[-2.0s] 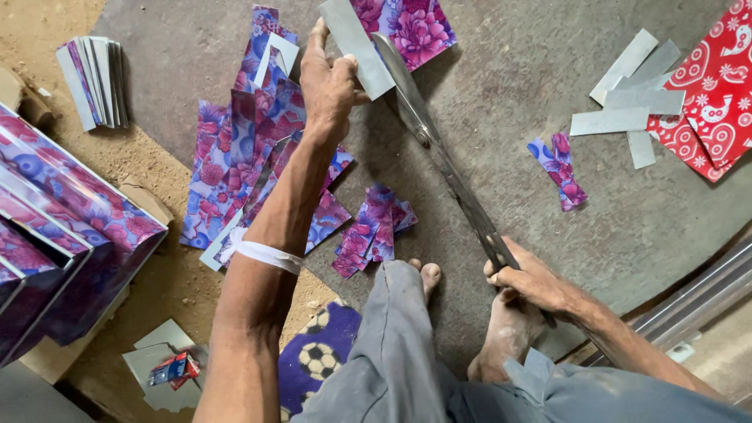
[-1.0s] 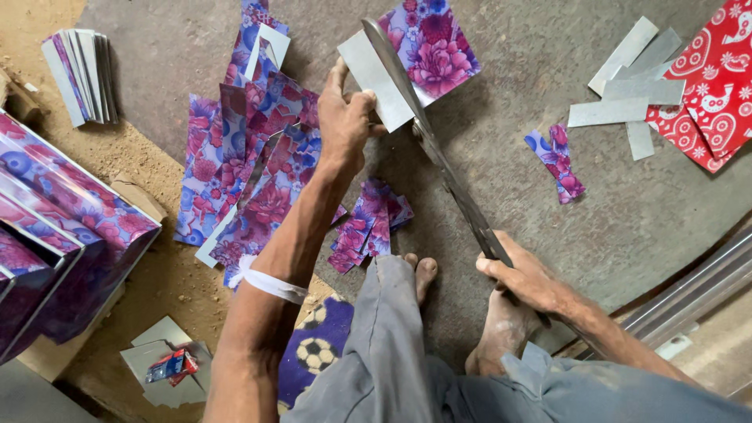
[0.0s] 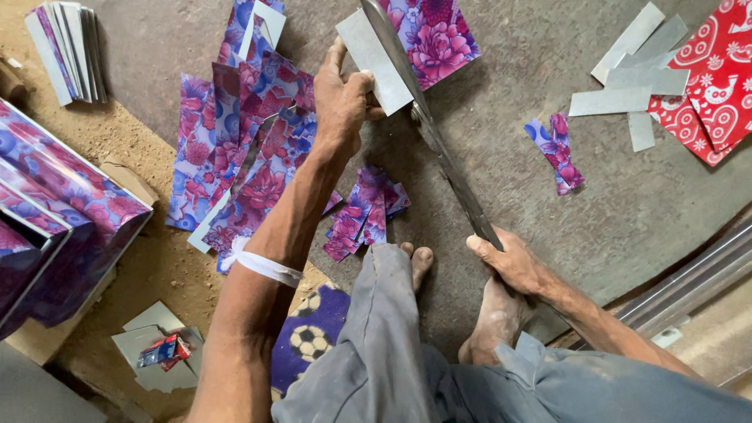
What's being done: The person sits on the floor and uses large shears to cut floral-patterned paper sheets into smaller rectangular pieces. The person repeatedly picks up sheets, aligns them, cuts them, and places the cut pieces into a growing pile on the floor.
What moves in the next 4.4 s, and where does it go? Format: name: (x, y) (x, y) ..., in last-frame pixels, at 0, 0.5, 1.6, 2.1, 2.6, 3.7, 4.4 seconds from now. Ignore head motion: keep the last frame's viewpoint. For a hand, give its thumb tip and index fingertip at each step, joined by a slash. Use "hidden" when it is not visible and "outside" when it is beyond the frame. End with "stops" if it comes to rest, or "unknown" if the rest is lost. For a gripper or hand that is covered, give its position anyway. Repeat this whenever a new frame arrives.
large metal shears: (428, 127) (435, 129) (411, 136) (411, 136) (411, 136) (438, 135) (417, 102)
grey rectangular template strip: (375, 61) (382, 64) (372, 205) (389, 162) (428, 162) outside outside
purple floral sheet: (435, 40) (440, 45) (416, 42) (517, 22) (467, 150) outside outside
left hand: (366, 79)/(348, 31) (373, 81)/(361, 38) (380, 222)/(353, 183) (380, 165)/(386, 158) (419, 168)/(421, 145) outside (327, 3)/outside
right hand: (473, 243)/(483, 252) (482, 237)/(488, 247) (440, 109)/(443, 27) (553, 37)/(558, 25) (476, 192)/(477, 180) (514, 289)/(499, 262) (477, 235)/(484, 238)

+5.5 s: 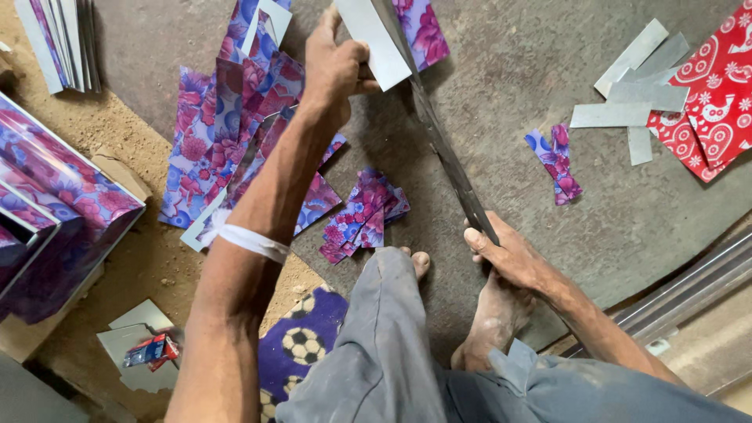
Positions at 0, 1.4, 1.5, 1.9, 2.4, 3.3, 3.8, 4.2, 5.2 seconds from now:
large metal shears: (431, 127) (410, 125) (410, 125) (410, 125) (423, 155) (420, 98) (415, 85) stops
grey rectangular template strip: (372, 40) (363, 175) (380, 167) (418, 132) (362, 75) outside outside outside outside
purple floral sheet: (421, 31) (422, 20) (432, 35) (443, 123) (390, 62) outside outside outside outside
left hand: (359, 44)/(351, 2) (356, 179)/(365, 166) (373, 173)/(379, 161) (409, 143)/(412, 124) (354, 96)/(324, 35) outside outside outside outside
right hand: (471, 232)/(472, 232) (429, 74)/(470, 29) (456, 66)/(477, 58) (464, 158)/(459, 151) (467, 258)/(489, 212) (493, 274)/(480, 229) (481, 250)/(475, 239) (477, 242)/(474, 225) (450, 204)/(459, 210)

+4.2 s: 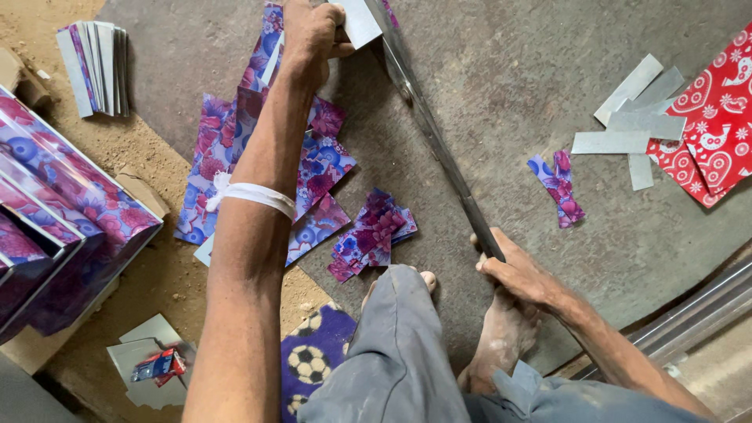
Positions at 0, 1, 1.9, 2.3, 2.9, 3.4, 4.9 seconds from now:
large metal shears: (421, 113) (425, 110) (433, 179) stops
grey rectangular template strip: (357, 18) (375, 29) (386, 221) (371, 227) (441, 198) (497, 228) (460, 198)
purple floral sheet: (389, 14) (404, 28) (389, 19) (398, 23) (614, 264) stops
long purple floral strip: (315, 170) (315, 170) (315, 170) (315, 170) (315, 170) (292, 184) (467, 148)
left hand: (343, 13)/outside (357, 26)/(352, 8) (385, 237)/(371, 199) (376, 244)/(358, 206) (447, 226)/(430, 191) (284, 224)/(242, 196) (403, 156)/(387, 120)
right hand: (483, 263)/(480, 246) (457, 226)/(465, 231) (483, 201)/(492, 168) (409, 86)/(402, 57) (465, 235)/(463, 213) (503, 224)/(501, 226) (478, 201)/(473, 175)

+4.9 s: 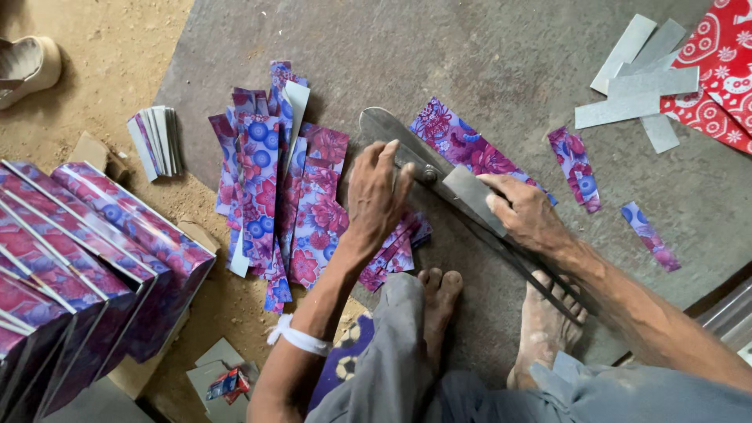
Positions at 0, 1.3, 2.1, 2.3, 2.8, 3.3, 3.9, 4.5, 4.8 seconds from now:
large metal shears: (437, 181) (437, 181) (437, 181) (437, 181) (451, 173) (454, 165) (423, 132) (421, 130) (431, 156)
grey rectangular template strip: (475, 197) (419, 185) (420, 180) (417, 171) (311, 88) (333, 83) (338, 90) (337, 91) (307, 50)
long purple floral strip: (472, 148) (460, 175) (457, 174) (463, 169) (341, 39) (363, 42) (379, 42) (379, 50) (395, 39)
left hand: (410, 167)/(390, 137) (382, 188)/(383, 172) (399, 178)/(411, 176) (415, 171)/(428, 172) (310, 92)/(325, 82) (335, 82)/(342, 78) (339, 90)/(347, 84) (338, 89)/(349, 85) (316, 65)/(315, 55)
right hand: (493, 196)/(484, 173) (449, 211)/(447, 182) (452, 205)/(456, 192) (467, 214)/(471, 187) (517, 272)/(516, 242) (537, 298)/(521, 261) (501, 257)/(492, 232) (485, 244)/(500, 255) (511, 291)/(526, 281)

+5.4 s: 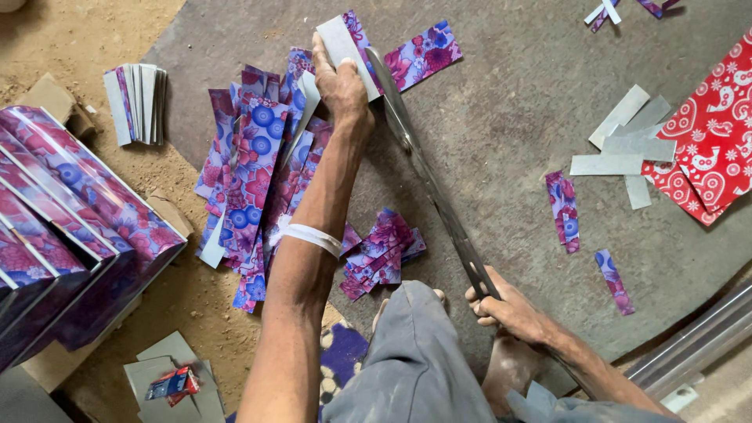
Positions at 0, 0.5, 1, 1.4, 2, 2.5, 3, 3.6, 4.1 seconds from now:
large metal shears: (418, 157) (419, 162) (417, 152) (418, 160) (425, 166) (426, 201) stops
grey rectangular template strip: (348, 56) (353, 59) (366, 78) (368, 84) (381, 125) (383, 226) (392, 228) (452, 189) (448, 199)
long purple floral strip: (422, 55) (422, 55) (422, 55) (422, 55) (422, 55) (422, 55) (414, 73) (478, 176) (473, 194)
left hand: (353, 66)/(321, 31) (355, 68)/(322, 34) (365, 83)/(333, 48) (368, 87)/(338, 55) (381, 131)/(356, 94) (392, 241)/(365, 203) (386, 234)/(389, 229) (445, 197)/(436, 156) (439, 213)/(423, 165)
right hand: (481, 307)/(468, 272) (472, 298)/(470, 288) (475, 296)/(471, 277) (460, 289)/(468, 291) (476, 294)/(490, 293) (506, 246)/(520, 214) (443, 94)/(439, 53) (486, 207)/(484, 187) (464, 249)/(489, 199)

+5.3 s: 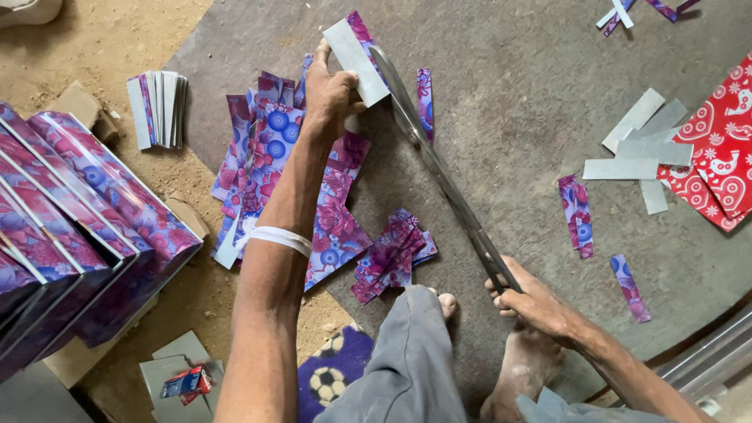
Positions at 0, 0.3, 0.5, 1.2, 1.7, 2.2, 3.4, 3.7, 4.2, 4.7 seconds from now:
large metal shears: (428, 155) (426, 153) (427, 152) (430, 157) (435, 166) (452, 185) (460, 200) (460, 199) (462, 208) (475, 258)
grey rectangular template strip: (356, 62) (357, 64) (358, 64) (377, 92) (387, 108) (369, 135) (379, 152) (378, 153) (373, 155) (392, 245)
long purple floral strip: (363, 35) (362, 35) (361, 33) (377, 53) (387, 74) (398, 100) stops
left hand: (353, 78)/(331, 35) (355, 81)/(335, 39) (356, 81)/(334, 38) (375, 110)/(356, 66) (381, 122)/(361, 83) (352, 145)/(366, 104) (362, 158)/(386, 130) (360, 158)/(386, 128) (347, 162)/(370, 136) (401, 261)/(380, 231)
right hand: (502, 302)/(489, 263) (499, 301)/(490, 263) (497, 294)/(490, 281) (489, 296)/(484, 285) (484, 291)/(481, 277) (530, 320)/(536, 323) (547, 341)/(537, 320) (539, 331)/(532, 320) (544, 337)/(548, 330) (553, 289)/(558, 260)

